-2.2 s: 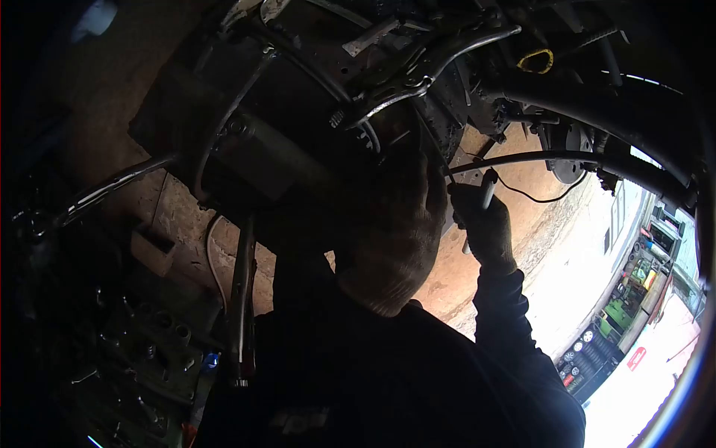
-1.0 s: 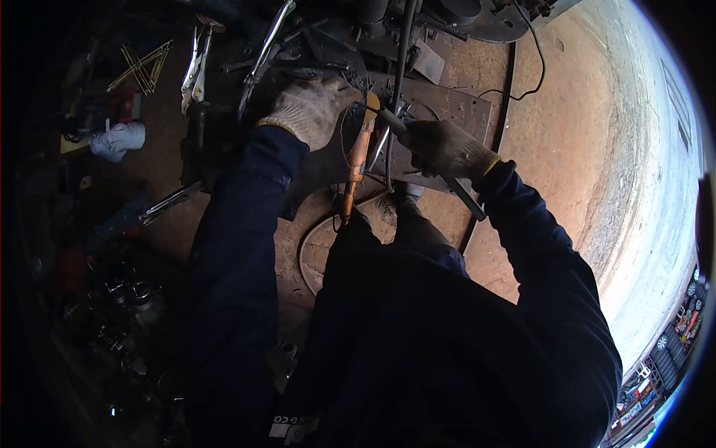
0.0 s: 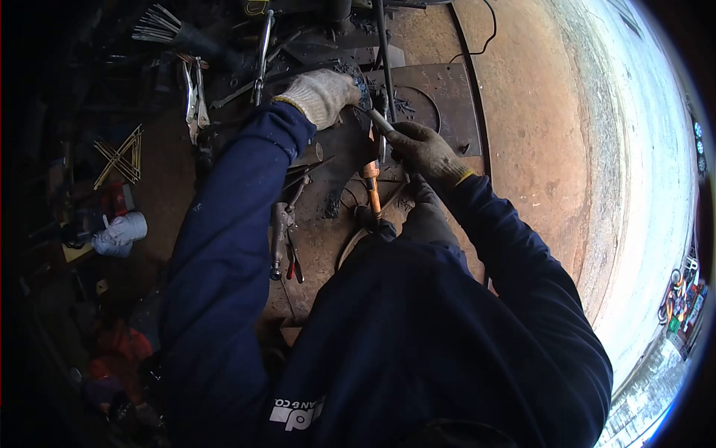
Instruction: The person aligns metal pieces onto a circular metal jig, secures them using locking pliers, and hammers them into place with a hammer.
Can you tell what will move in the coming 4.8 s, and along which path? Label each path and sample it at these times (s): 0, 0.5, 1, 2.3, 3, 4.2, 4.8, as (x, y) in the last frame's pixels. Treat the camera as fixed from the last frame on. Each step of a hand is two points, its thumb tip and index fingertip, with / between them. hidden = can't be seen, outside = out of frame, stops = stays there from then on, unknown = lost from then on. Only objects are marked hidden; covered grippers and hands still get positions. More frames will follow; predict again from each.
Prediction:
straight metal pipe: (397, 139) (508, 158) (574, 151) (411, 145) (386, 151) (367, 160) (360, 161)
left hand: (334, 116)/(355, 101) (334, 117)/(355, 96) (332, 119)/(353, 96) (332, 119)/(356, 97) (332, 121)/(349, 105) (330, 121)/(342, 112) (334, 120)/(345, 114)
right hand: (388, 136)/(385, 138) (506, 156)/(506, 148) (541, 190)/(571, 158) (425, 168)/(420, 153) (394, 175)/(388, 162) (367, 187)/(368, 174) (359, 188)/(358, 181)

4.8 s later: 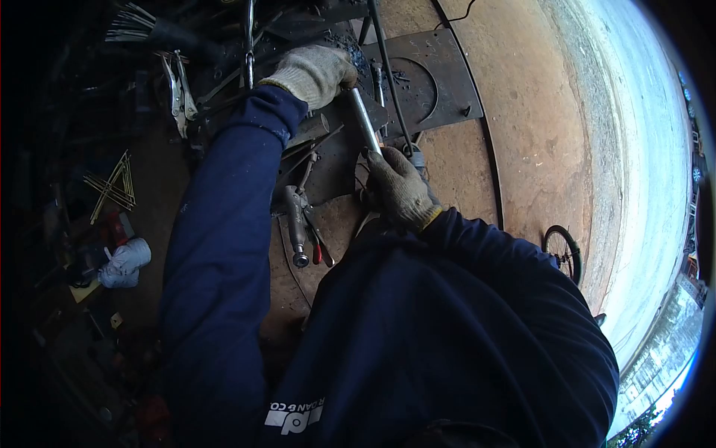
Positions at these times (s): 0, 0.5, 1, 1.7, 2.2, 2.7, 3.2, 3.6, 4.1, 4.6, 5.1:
straight metal pipe: (368, 130) (374, 120) (365, 130) (366, 127) (366, 129) (363, 131) (360, 131) (361, 131) (360, 132) (358, 132) (397, 146)
left hand: (335, 89)/(345, 83) (333, 90)/(348, 80) (331, 89)/(343, 80) (333, 87)/(345, 82) (331, 89)/(341, 85) (333, 87)/(346, 82) (331, 88)/(343, 84) (333, 80)/(347, 69) (325, 81)/(335, 73) (327, 81)/(334, 73) (325, 74)/(340, 69)
right hand: (372, 157)/(368, 152) (384, 144)/(374, 151) (362, 157)/(362, 149) (371, 152)/(360, 160) (359, 156)/(356, 163) (355, 155)/(361, 145) (353, 155)/(353, 144) (352, 154)/(355, 144) (349, 155)/(355, 146) (345, 154)/(355, 146) (404, 175)/(399, 167)

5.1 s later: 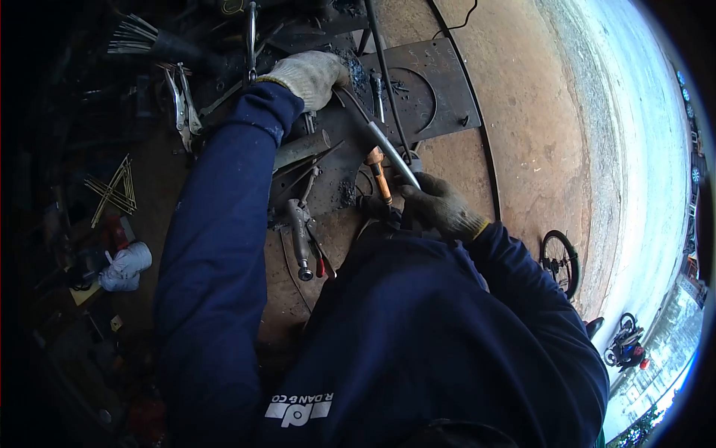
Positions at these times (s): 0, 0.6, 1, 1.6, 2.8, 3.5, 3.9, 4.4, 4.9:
straight metal pipe: (396, 160) (425, 75) (426, 87) (435, 106) (435, 106) (435, 106) (435, 106) (435, 106) hidden
thin curved metal rod: (350, 97) (365, 113) (315, 74) (331, 85) (235, 328) (163, 281) (196, 232) (228, 223) (237, 199)
left hand: (326, 90)/(340, 84) (347, 103)/(352, 102) (346, 110)/(349, 108) (323, 64)/(328, 41) (250, 343)/(240, 327) (175, 309)/(187, 282) (198, 286)/(201, 292) (212, 216)/(233, 216) (236, 217)/(248, 218)
right hand: (403, 189)/(398, 181) (437, 91)/(434, 82) (441, 94)/(438, 77) (361, 117)/(365, 109) (238, 303)/(194, 306) (242, 317)/(232, 306) (241, 292)/(230, 278) (291, 254)/(310, 233) (263, 235)/(274, 226)

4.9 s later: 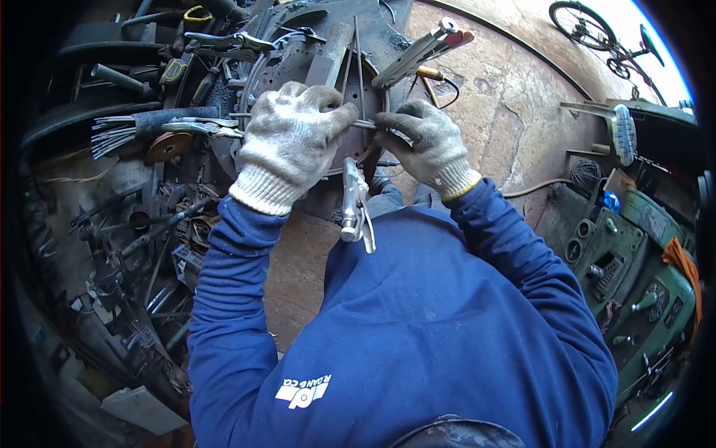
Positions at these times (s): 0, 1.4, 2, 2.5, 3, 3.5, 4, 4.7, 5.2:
thin curved metal rod: (324, 121) (333, 117) (329, 116) (328, 117) (325, 116) (325, 117) (338, 118) (364, 124) (361, 123)
right hand: (383, 139)/(383, 119) (383, 140)/(383, 124) (398, 146)/(406, 121) (385, 139)/(388, 120) (383, 137)/(383, 124) (382, 137)/(382, 125) (424, 126)/(428, 108) (369, 156)/(425, 117) (401, 163)/(420, 130)

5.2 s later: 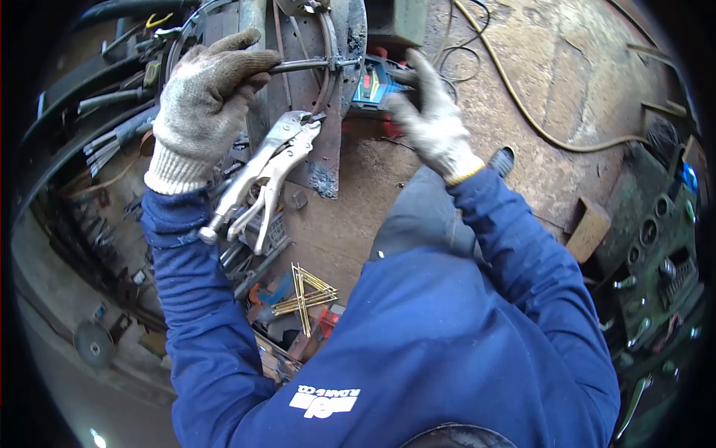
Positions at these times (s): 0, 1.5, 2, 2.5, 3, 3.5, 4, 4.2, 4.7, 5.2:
thin curved metal rod: (282, 67) (279, 71) (227, 77) (184, 191) (204, 188) (226, 183) (193, 169) (183, 169) (185, 165) (178, 172)
metal-handled hammer: hidden hidden hidden outside outside outside outside outside (406, 117) (403, 104)
left hand: (248, 79)/(268, 55) (237, 88)/(263, 61) (246, 82)/(263, 66) (196, 219)/(199, 203) (191, 241)/(235, 214) (214, 208)/(253, 206) (202, 195)/(219, 185) (208, 217)/(209, 184) (241, 206)/(232, 181) (225, 220)/(226, 184)
right hand: (378, 103)/(417, 56) (509, 193)/(514, 187) (550, 165)/(552, 166) outside/(488, 2) outside outside outside (495, 19)/(495, 10) (433, 162)/(429, 136) (424, 150)/(424, 122)

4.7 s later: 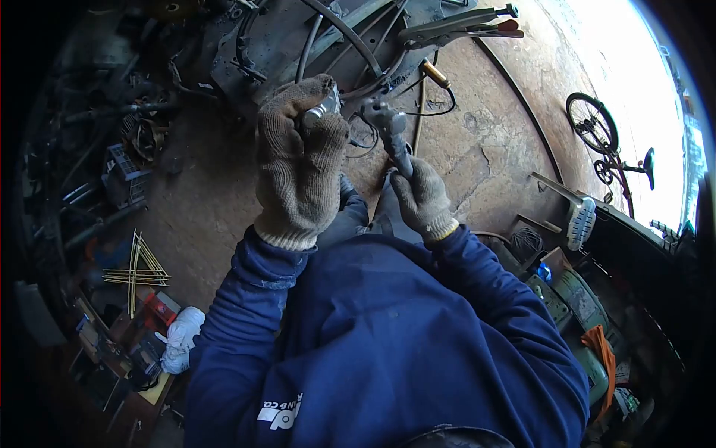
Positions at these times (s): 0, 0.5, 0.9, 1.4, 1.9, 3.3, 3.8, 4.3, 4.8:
thin curved metal rod: (307, 52) (309, 51) (313, 51) (306, 104) (303, 143) hidden hidden (231, 192) (240, 182)
metal-handled hammer: (395, 143) (401, 135) (399, 133) (400, 173) (398, 214) (314, 172) (312, 166) (336, 148) (332, 142)
left hand: (338, 122)/(316, 97) (332, 120)/(317, 95) (336, 121)/(321, 97) (323, 103)/(324, 79) (289, 102)/(279, 59) (293, 79)/(346, 94) (345, 136)/(307, 110) (365, 150)/(308, 124) (366, 143)/(344, 96)
right hand: (393, 179)/(398, 162) (394, 169)/(401, 153) (394, 167)/(403, 158) (393, 201)/(395, 200) (397, 231)/(396, 239) (312, 204)/(325, 180) (308, 194)/(323, 180) (323, 178)/(341, 176) (327, 180)/(341, 178)

